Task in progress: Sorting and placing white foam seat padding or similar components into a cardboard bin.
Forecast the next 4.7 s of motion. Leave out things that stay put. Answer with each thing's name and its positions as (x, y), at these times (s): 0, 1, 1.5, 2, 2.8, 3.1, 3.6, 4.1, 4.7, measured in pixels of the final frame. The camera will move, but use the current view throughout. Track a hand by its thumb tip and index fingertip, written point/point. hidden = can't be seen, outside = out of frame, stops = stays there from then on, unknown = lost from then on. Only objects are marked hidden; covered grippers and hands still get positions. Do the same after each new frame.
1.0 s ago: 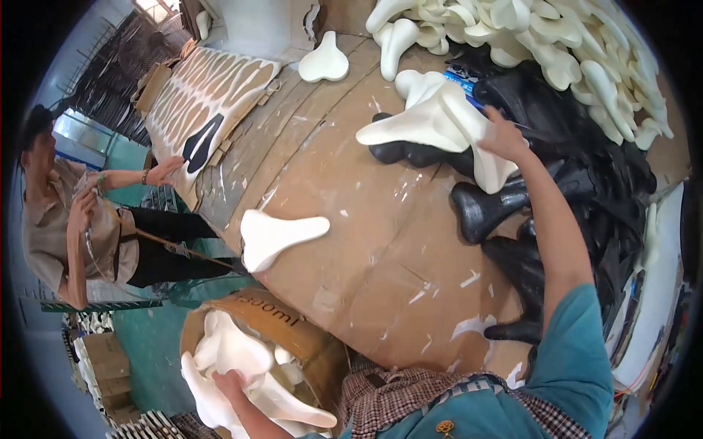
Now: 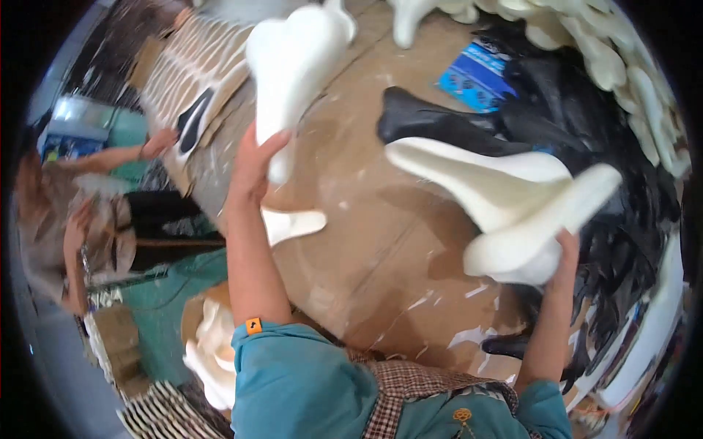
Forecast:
bunch of white foam saddle pads: (516, 211) (401, 330) (259, 367) (220, 374) (252, 367) stops
white foam saddle pad: (291, 71) (147, 298) (260, 391) (264, 394) (263, 396) (263, 396) hidden hidden hidden
white foam saddle pad: (286, 225) (197, 371) (258, 409) (234, 410) stops
white foam saddle pad: hidden hidden hidden hidden (253, 262) (248, 260) outside outside hidden
white foam saddle pad: hidden hidden hidden hidden hidden hidden outside outside (266, 437)
left hand: (286, 134)/(282, 117) (194, 408)/(182, 391) (276, 426)/(260, 425) (279, 435)/(272, 428) outside (298, 437)/(299, 433) (329, 416)/(319, 410) outside (231, 433)/(230, 423)
right hand: (557, 230)/(553, 206) (468, 364)/(438, 334) (270, 364)/(260, 342) (238, 369)/(219, 360) (296, 286)/(292, 265) (302, 298)/(299, 279) (295, 428)/(285, 425) outside (254, 431)/(238, 437)

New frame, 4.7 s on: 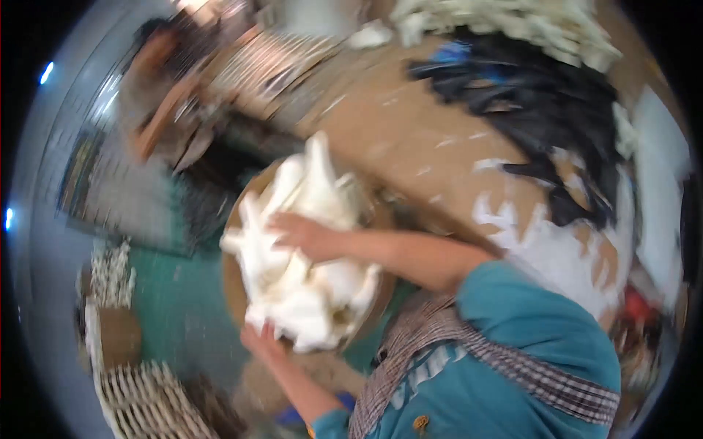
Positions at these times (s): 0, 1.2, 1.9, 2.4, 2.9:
pair of white foam saddle pads: (624, 130) (626, 124) (638, 122) (393, 148) (272, 229)
left hand: (246, 322)/(248, 320) (385, 126)/(385, 107) (439, 144)/(428, 129) (309, 380)/(304, 372) outside
right hand: (298, 249)/(276, 249) (630, 133)/(627, 140) (652, 150)/(650, 149) (455, 124)/(430, 130) (315, 213)/(323, 189)

